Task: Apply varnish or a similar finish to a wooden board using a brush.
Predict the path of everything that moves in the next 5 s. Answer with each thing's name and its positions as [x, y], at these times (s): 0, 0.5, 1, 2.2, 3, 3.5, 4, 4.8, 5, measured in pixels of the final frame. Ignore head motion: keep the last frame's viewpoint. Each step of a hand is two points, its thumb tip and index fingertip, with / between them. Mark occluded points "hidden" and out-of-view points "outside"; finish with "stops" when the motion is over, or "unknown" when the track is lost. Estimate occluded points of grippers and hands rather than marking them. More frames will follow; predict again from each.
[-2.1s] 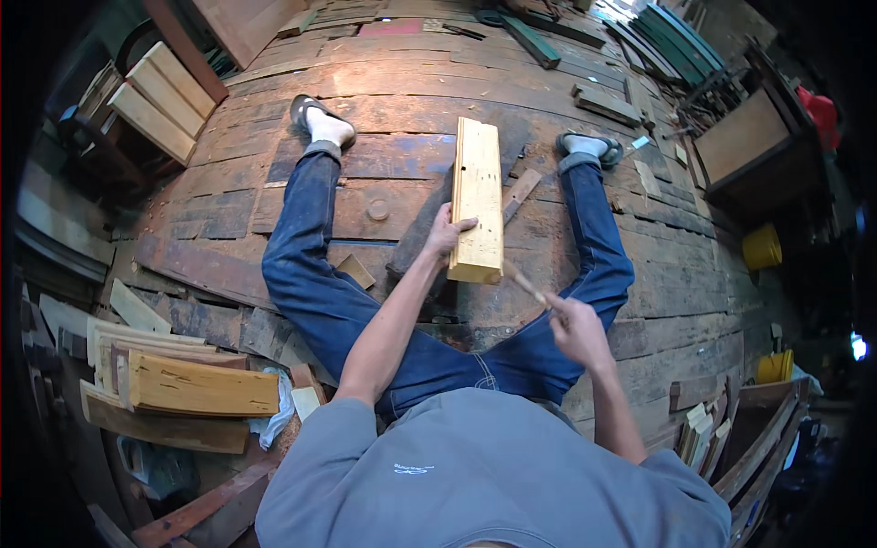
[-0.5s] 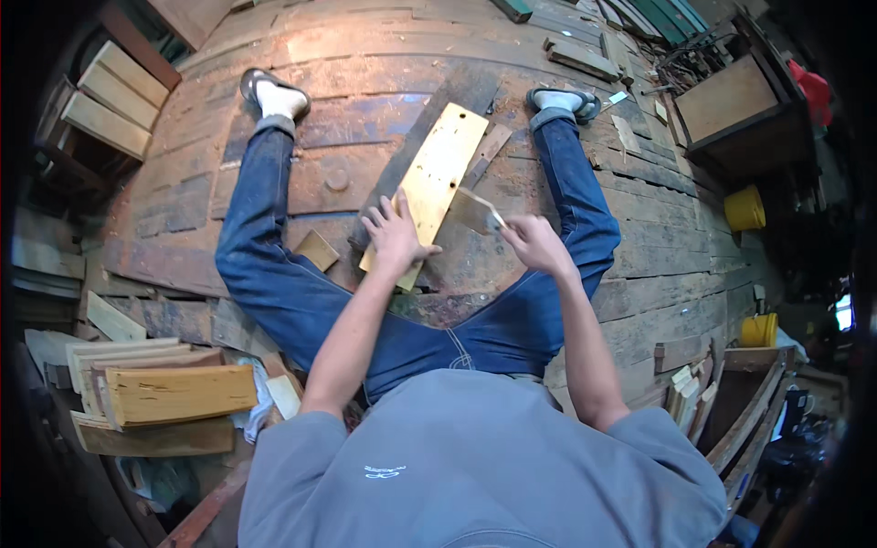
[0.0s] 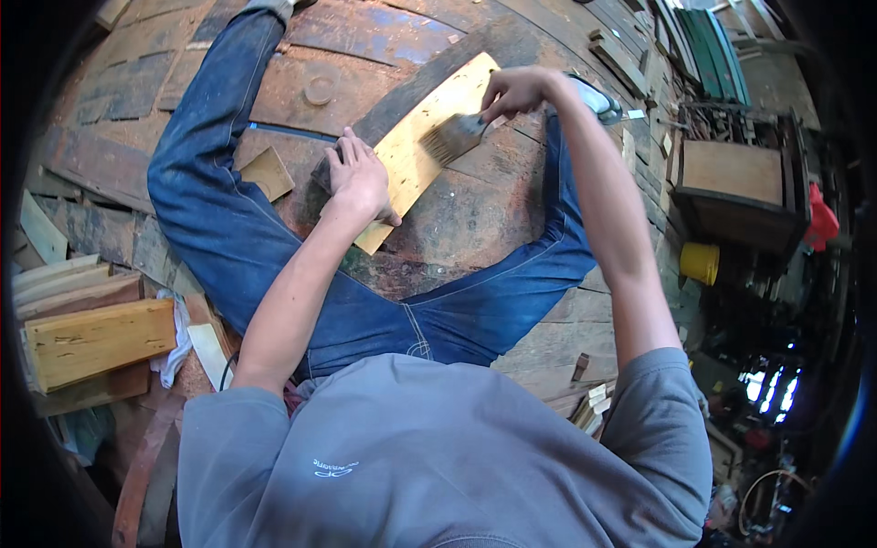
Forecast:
yellow wooden board with knots: [414, 148] [420, 147] hidden [426, 141] [426, 142] [426, 140] [425, 137] [416, 131] [419, 130]
wide paintbrush with red-tipped handle: [463, 133] [528, 36] hidden [499, 86] [507, 100] [518, 113] [454, 108] [441, 110] [441, 110]
brown wooden sanding block: [503, 124] [503, 124] [503, 124] [503, 124] [503, 124] [503, 124] [503, 124] [476, 139] [504, 137]
right hand: [489, 119]/[491, 119] [535, 38]/[536, 32] [478, 77]/[475, 78] [528, 97]/[527, 99] [517, 114]/[516, 113] [540, 135]/[539, 128] [455, 149]/[462, 120] [499, 133]/[491, 121] [523, 152]/[523, 133]

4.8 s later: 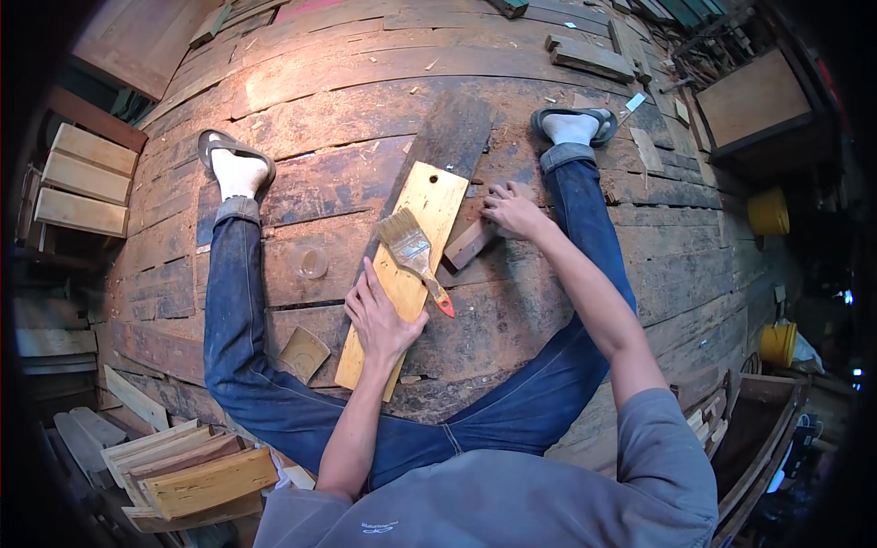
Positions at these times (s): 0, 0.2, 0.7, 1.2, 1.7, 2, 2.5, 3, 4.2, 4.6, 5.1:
brown wooden sanding block: [477, 238] [498, 229] [441, 162] [446, 163] [485, 177] [446, 163] [445, 160] [450, 170] [453, 194] [468, 187] [461, 175]
right hand: [497, 220]/[485, 210] [523, 235]/[517, 212] [459, 174]/[467, 167] [463, 180]/[472, 173] [501, 193]/[507, 186] [467, 183]/[473, 169] [463, 181]/[466, 153] [476, 197]/[466, 166] [478, 218]/[464, 190] [490, 219]/[482, 191] [480, 201]/[474, 175]

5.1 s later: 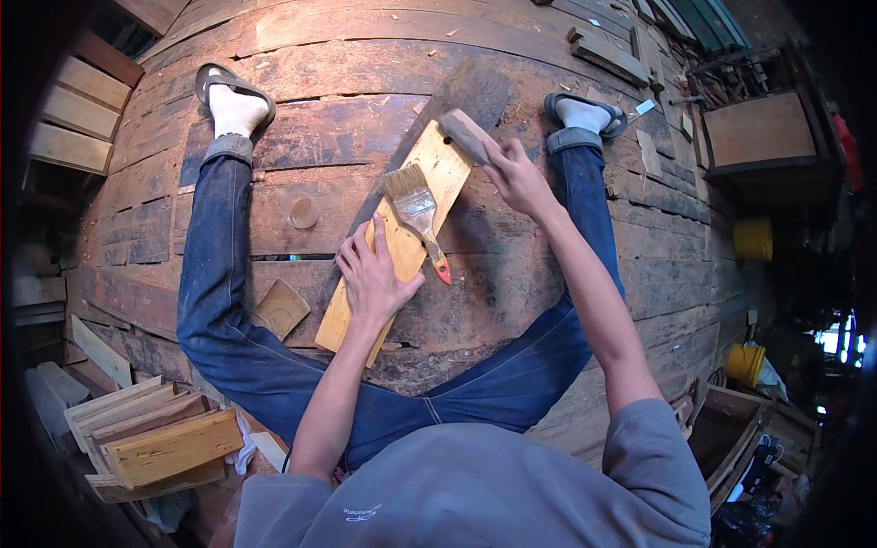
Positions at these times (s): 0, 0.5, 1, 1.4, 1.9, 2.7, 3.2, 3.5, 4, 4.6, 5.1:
brown wooden sanding block: [473, 141] [463, 130] [462, 129] [482, 139] [514, 154] [496, 150] [493, 150] [525, 178] [492, 152] [474, 138] [471, 190]
right hand: [489, 170]/[487, 143] [481, 148]/[471, 125] [480, 137]/[466, 125] [496, 146]/[484, 139] [522, 156]/[509, 151] [498, 152]/[486, 141] [497, 157]/[485, 142] [529, 192]/[520, 167] [505, 175]/[498, 147] [491, 163]/[483, 135] [495, 218]/[486, 191]

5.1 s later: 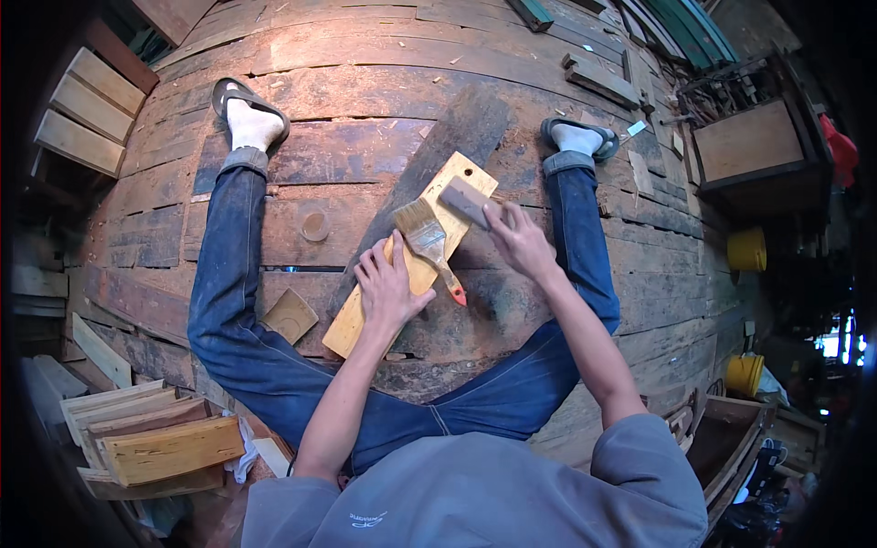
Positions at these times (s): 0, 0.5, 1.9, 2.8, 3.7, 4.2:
yellow wooden board with knots: [408, 255] [409, 254] [410, 256] [409, 254] [424, 232] [471, 225]
wide paintbrush with red-tipped handle: [428, 240] [428, 240] [441, 226] hidden [570, 211] [617, 262]
brown wooden sanding block: [474, 207] [487, 184] [516, 229] stops
left hand: [425, 294]/[394, 232] [426, 294]/[395, 231] [427, 293]/[394, 231] [430, 292]/[390, 234] [425, 285]/[382, 221] [445, 297]/[406, 233]
right hand: [496, 234]/[487, 208] [503, 211]/[497, 184] [469, 252]/[473, 233] [447, 207]/[450, 206] [571, 221]/[566, 241] [601, 271]/[589, 281]

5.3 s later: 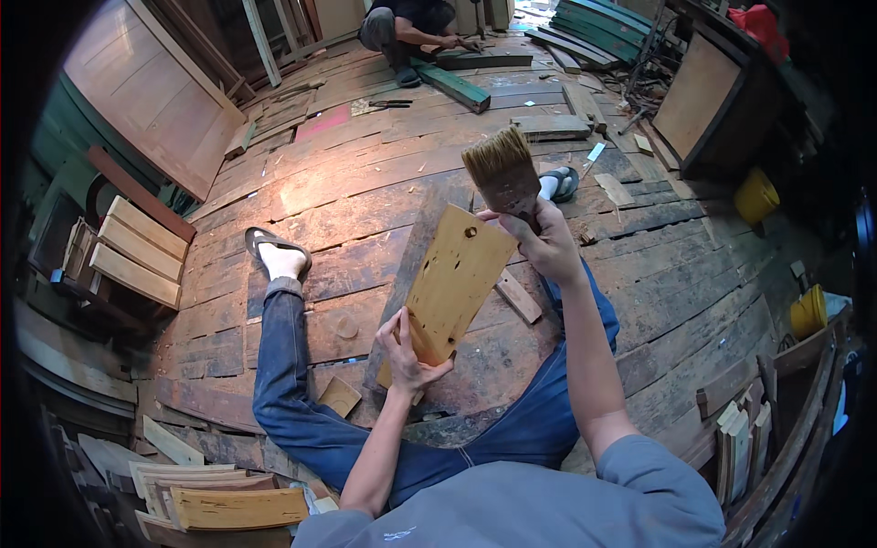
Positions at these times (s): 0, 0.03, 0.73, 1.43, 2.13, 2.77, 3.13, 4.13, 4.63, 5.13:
yellow wooden board with knots: [447, 295] [446, 295] [397, 249] [325, 228] [181, 439] [202, 530] outside [246, 542] outside outside
wide paintbrush with red-tipped handle: [510, 185] [507, 185] [541, 226] [503, 285] [487, 286] [482, 288] [484, 290] [477, 293] stops
left hand: [457, 360]/[403, 310] [458, 360]/[403, 310] [431, 278]/[365, 251] [347, 223]/[302, 216] [204, 443]/[179, 425] [228, 503]/[215, 542] [238, 544]/[220, 541] [236, 522]/outside [204, 539]/outside [201, 540]/outside
right hand: [503, 219]/[496, 204] [501, 220]/[495, 203] [527, 245]/[510, 253] [497, 305]/[491, 316] [486, 305]/[486, 307] [484, 306]/[486, 313] [484, 306]/[485, 312] [479, 310]/[481, 314] stops

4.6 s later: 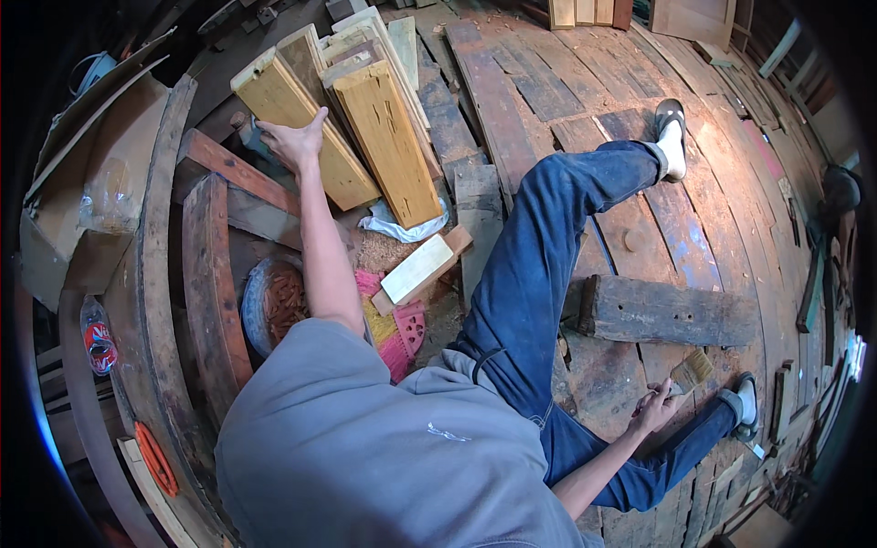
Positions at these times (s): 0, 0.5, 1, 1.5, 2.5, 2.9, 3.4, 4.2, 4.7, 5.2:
yellow wooden board with knots: [307, 132] [308, 133] [307, 134] [330, 144] [329, 145] [335, 154] [335, 154] hidden hidden hidden
wide paintbrush with red-tipped handle: [687, 375] [686, 375] [685, 378] [686, 377] [683, 377] [674, 374] [643, 323] [637, 303] stops
left hand: [324, 111]/[254, 126] [317, 107]/[250, 123] [327, 117]/[257, 129] [351, 131]/[283, 125] [341, 130]/[286, 129] [327, 114]/[268, 122] [665, 258]/[666, 227] [636, 310]/[650, 265] [623, 340]/[630, 336] [623, 338]/[636, 334]
right hand: [671, 381]/[665, 382] [671, 381]/[666, 382] [671, 384]/[667, 384] [671, 384]/[666, 385] [668, 384]/[666, 382] [657, 380]/[650, 385] [627, 333]/[632, 338] [638, 384]/[650, 385] [652, 408]/[648, 403] outside

